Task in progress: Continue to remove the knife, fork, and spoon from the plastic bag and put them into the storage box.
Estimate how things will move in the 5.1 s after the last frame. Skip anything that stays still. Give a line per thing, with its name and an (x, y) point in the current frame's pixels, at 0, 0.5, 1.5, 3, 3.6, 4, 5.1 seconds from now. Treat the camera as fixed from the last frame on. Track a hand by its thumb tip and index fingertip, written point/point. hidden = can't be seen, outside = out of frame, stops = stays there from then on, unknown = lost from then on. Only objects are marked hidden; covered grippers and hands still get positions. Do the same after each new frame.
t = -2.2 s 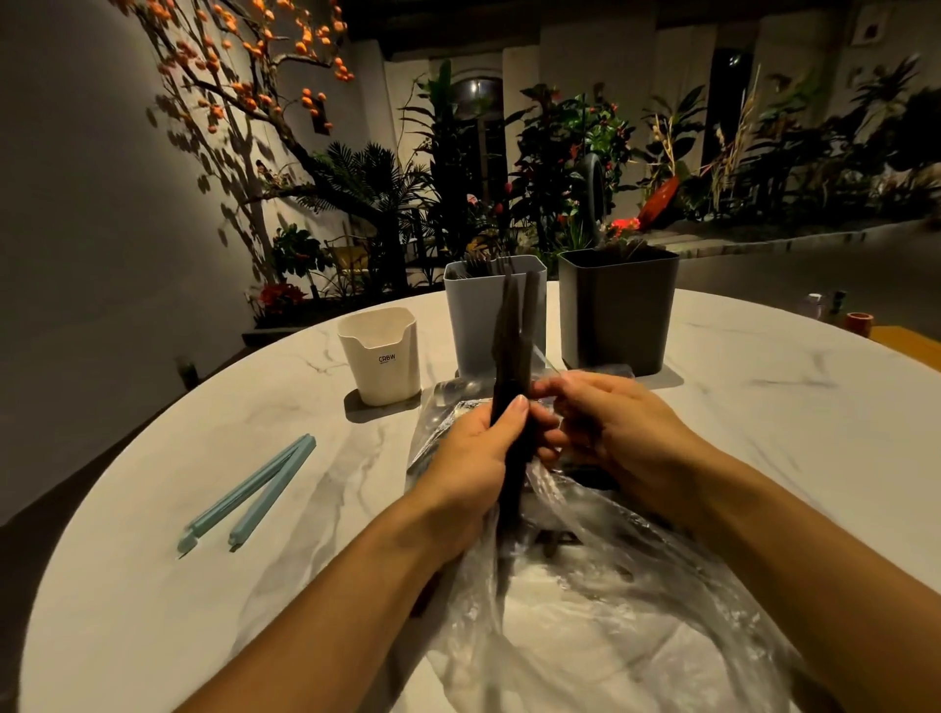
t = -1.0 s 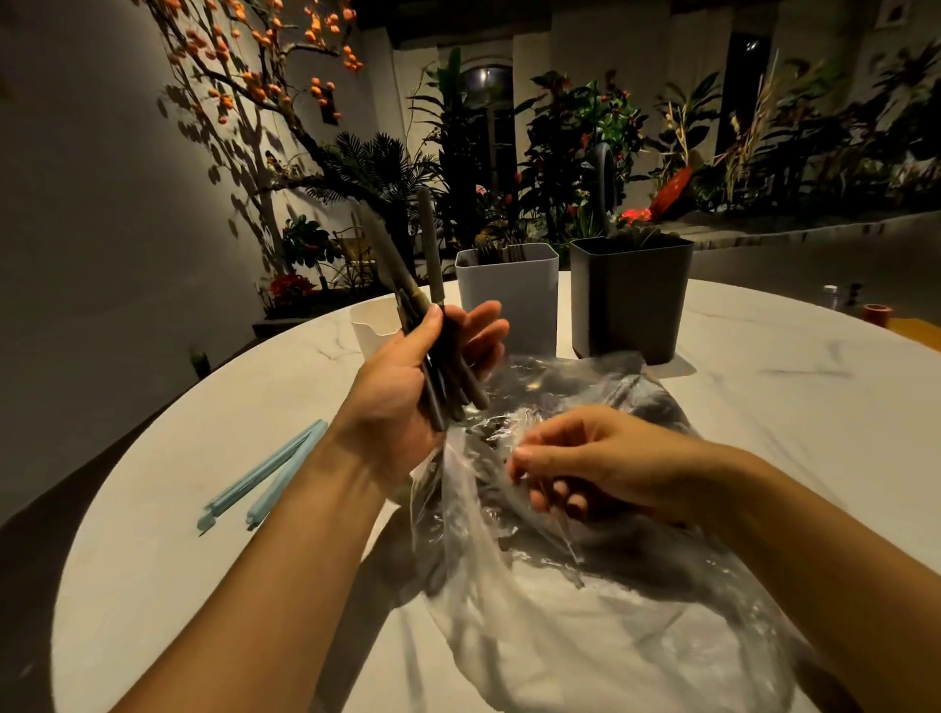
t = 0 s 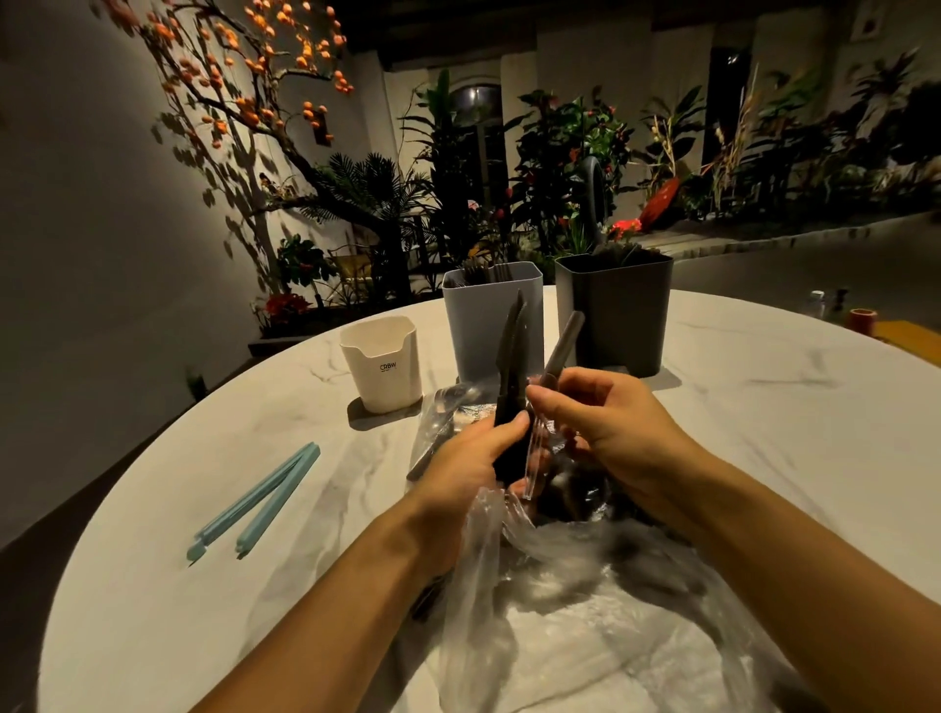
bunch of black plastic knives: (512, 397) (520, 403) (451, 368) (520, 398) (551, 395) (675, 342) (597, 389)
small clear plastic spoon: (535, 441) (523, 403) (468, 364) hidden hidden hidden hidden
left hand: (528, 409)/(552, 434) (548, 422)/(562, 450) (478, 370)/(500, 405) (543, 420)/(554, 442) (551, 435)/(575, 454) (535, 424)/(563, 444) (541, 401)/(549, 387)
right hand: (528, 395)/(521, 395) (562, 357)/(536, 398) (506, 458)/(482, 448) (539, 372)/(530, 370) (584, 333)/(568, 344) (730, 288)/(697, 300) (521, 357)/(532, 356)

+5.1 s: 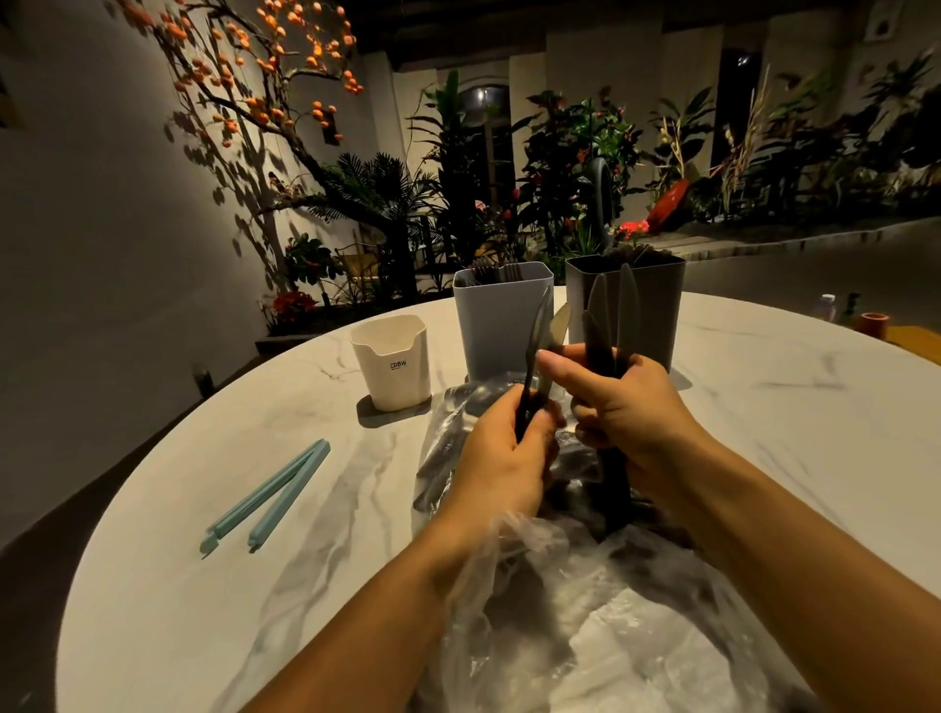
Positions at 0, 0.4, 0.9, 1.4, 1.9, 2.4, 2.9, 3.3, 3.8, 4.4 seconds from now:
bunch of black plastic knives: (610, 390) (609, 388) (612, 382) (590, 380) (574, 421) (550, 388) (555, 322) (602, 269) (630, 171) (616, 197)
small clear plastic spoon: hidden hidden (524, 384) (500, 360) (520, 349) (517, 330) (508, 247) (573, 193) (615, 109) (601, 175)
left hand: (553, 401)/(561, 387) (569, 415)/(578, 407) (531, 403)/(552, 429) (522, 373)/(556, 381) (535, 369)/(568, 357) (531, 346)/(561, 346) (528, 271)/(566, 281) (586, 207)/(600, 242) (631, 128)/(634, 142) (600, 193)/(602, 204)
right hand: (535, 356)/(544, 356) (530, 365)/(543, 376) (618, 314)/(588, 336) (550, 321)/(539, 369) (518, 425)/(505, 443) (515, 430)/(511, 416) (531, 307)/(514, 338) (577, 260)/(585, 298) (609, 178)/(617, 196) (595, 225)/(598, 232)

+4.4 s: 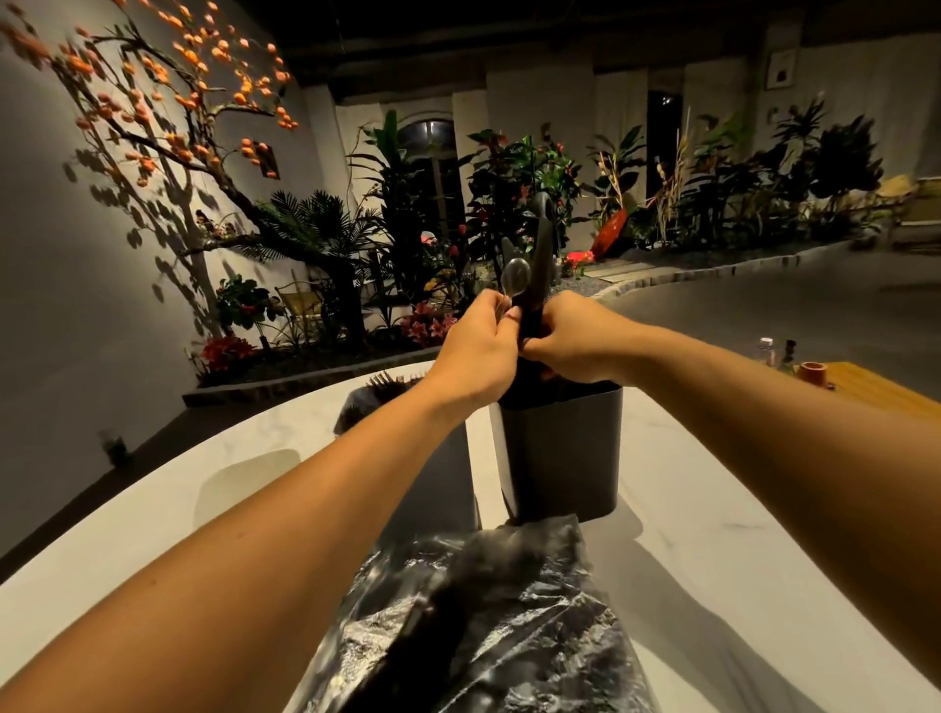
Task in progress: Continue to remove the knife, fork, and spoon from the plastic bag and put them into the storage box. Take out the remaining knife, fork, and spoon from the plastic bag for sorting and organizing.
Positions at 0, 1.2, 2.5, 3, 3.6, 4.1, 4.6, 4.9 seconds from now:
clear plastic bag of cutlery: (478, 639) (478, 639) (478, 639) (478, 639) outside (520, 670) (535, 633) (528, 594)
small clear plastic spoon: (515, 281) (377, 370) hidden hidden hidden hidden hidden hidden
left hand: (515, 304)/(519, 314) (388, 385)/(409, 404) (193, 468)/(227, 446) (250, 584)/(276, 559) outside outside outside outside
right hand: (511, 342)/(516, 351) (351, 351)/(352, 340) (259, 464)/(253, 465) (249, 602)/(255, 604) outside outside outside outside/(580, 710)

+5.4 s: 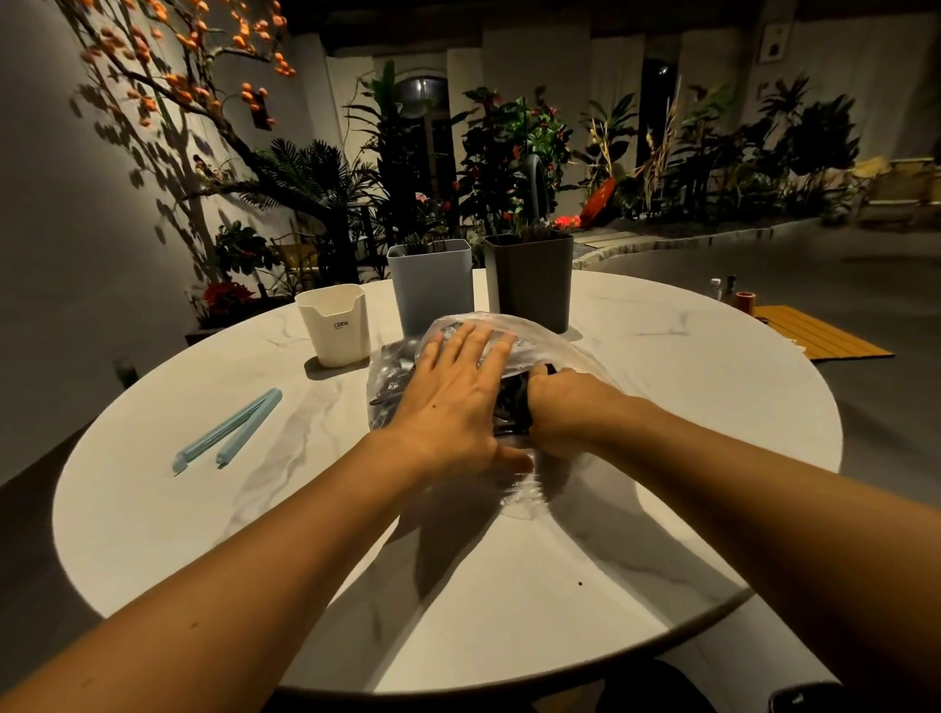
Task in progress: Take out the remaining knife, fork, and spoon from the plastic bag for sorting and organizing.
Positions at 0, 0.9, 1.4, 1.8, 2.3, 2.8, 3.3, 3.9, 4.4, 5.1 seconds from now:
clear plastic bag of cutlery: (500, 397) (494, 415) (487, 423) (481, 427) (485, 429) (487, 431) (484, 427) (503, 433) (490, 421) (502, 456)
bunch of mixed black plastic cutlery: (522, 397) (546, 409) (577, 426) (580, 419) (592, 426) (586, 417) (587, 431) (604, 398) (600, 346) (554, 296)
left hand: (538, 451)/(511, 320) (535, 472)/(531, 364) (523, 458)/(530, 370) (494, 469)/(498, 351) (494, 476)/(506, 347) (483, 436)/(474, 340) (525, 477)/(506, 483) (501, 380)/(493, 397) (395, 277)/(391, 340) (491, 362)/(500, 373)
right hand: (521, 454)/(527, 380) (541, 410)/(534, 429) (578, 437)/(576, 459) (586, 428)/(595, 460) (610, 439)/(613, 466) (608, 432)/(612, 464) (594, 445)/(601, 474) (608, 403)/(617, 448) (622, 356)/(624, 399) (568, 308)/(578, 346)

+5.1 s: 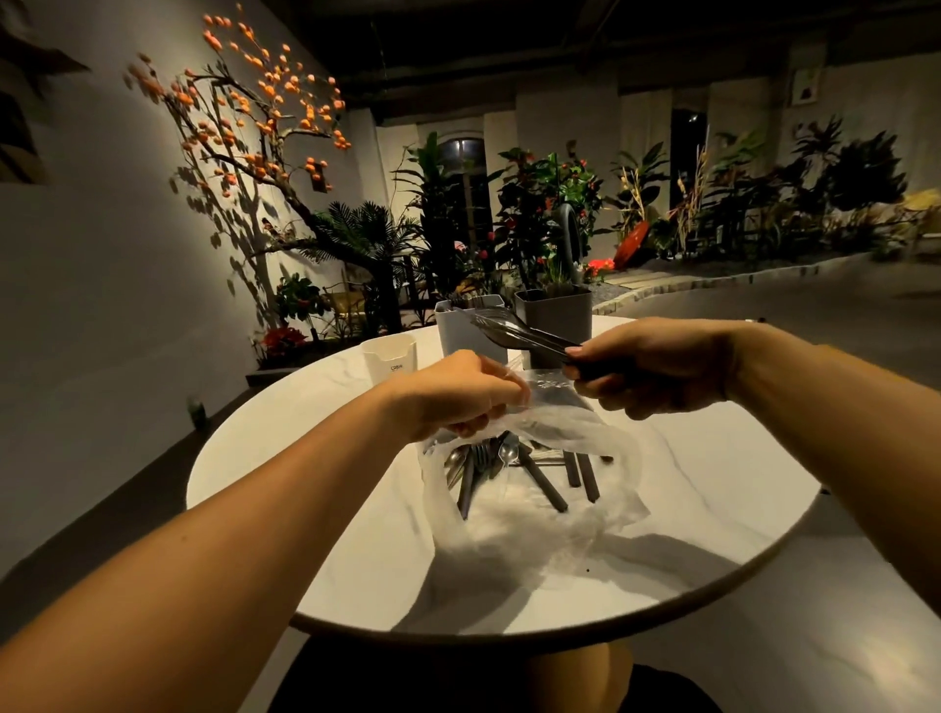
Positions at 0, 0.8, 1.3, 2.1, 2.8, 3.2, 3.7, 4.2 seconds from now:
bunch of mixed black plastic cutlery: (559, 350) (474, 357) (470, 382) (472, 387) (472, 395) (467, 390) (476, 382) (467, 395)
bunch of black plastic forks: hidden hidden hidden hidden (508, 380) (510, 372) (514, 387) (539, 353)
left hand: (515, 397)/(523, 406) (448, 347)/(476, 360) (476, 370)/(490, 379) (487, 374)/(503, 385) (490, 376)/(503, 398) (475, 367)/(483, 398) (502, 380)/(499, 395) (485, 370)/(505, 397)
right hand: (569, 358)/(576, 385) (477, 363)/(469, 377) (471, 391)/(465, 408) (483, 362)/(476, 378) (502, 353)/(492, 362) (517, 347)/(504, 360) (485, 372)/(472, 375) (541, 333)/(526, 339)

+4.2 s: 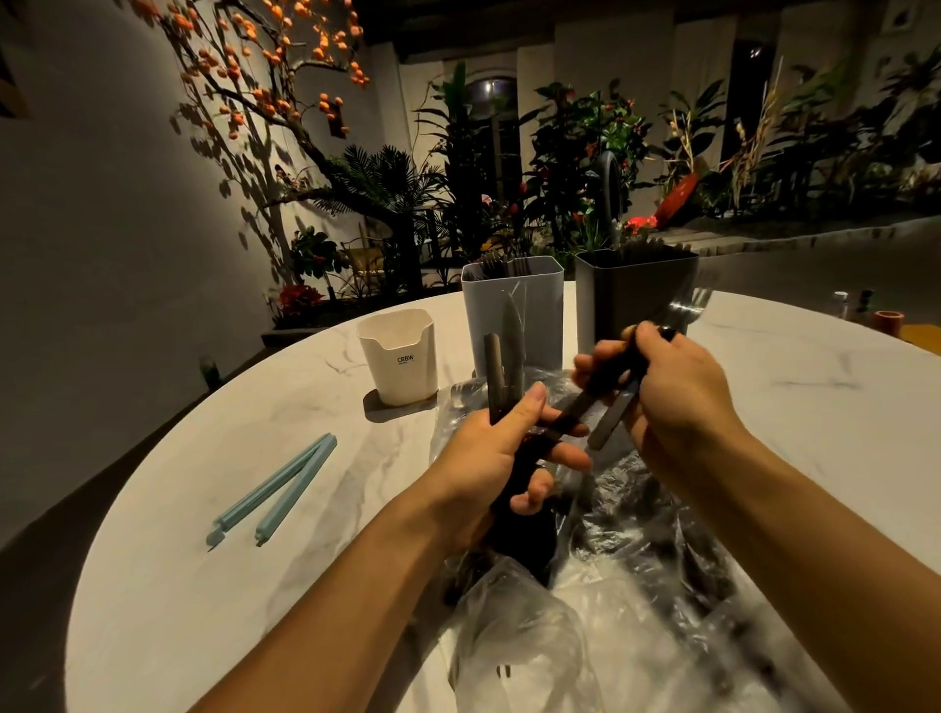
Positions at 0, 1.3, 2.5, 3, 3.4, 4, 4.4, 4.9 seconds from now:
bunch of mixed black plastic cutlery: (515, 426) (534, 434) (554, 420) (538, 430) (536, 432) (553, 445) (540, 435) (523, 423)
bunch of black plastic forks: (640, 360) (652, 339) (629, 376) (611, 368) (623, 371) (684, 350) (688, 351) (697, 343)
single black plastic knife: hidden hidden hidden hidden (542, 403) (602, 383) (596, 383) (595, 370)
left hand: (547, 388)/(577, 431) (542, 379)/(589, 439) (578, 410)/(593, 426) (566, 418)/(577, 431) (570, 426)/(575, 440) (594, 454)/(585, 466) (580, 438)/(574, 456) (565, 417)/(552, 428)
right hand: (643, 324)/(618, 334) (632, 317)/(603, 326) (548, 371)/(565, 391) (525, 378)/(550, 398) (553, 379)/(561, 383) (643, 320)/(629, 334) (660, 316)/(646, 334) (662, 310)/(639, 325)

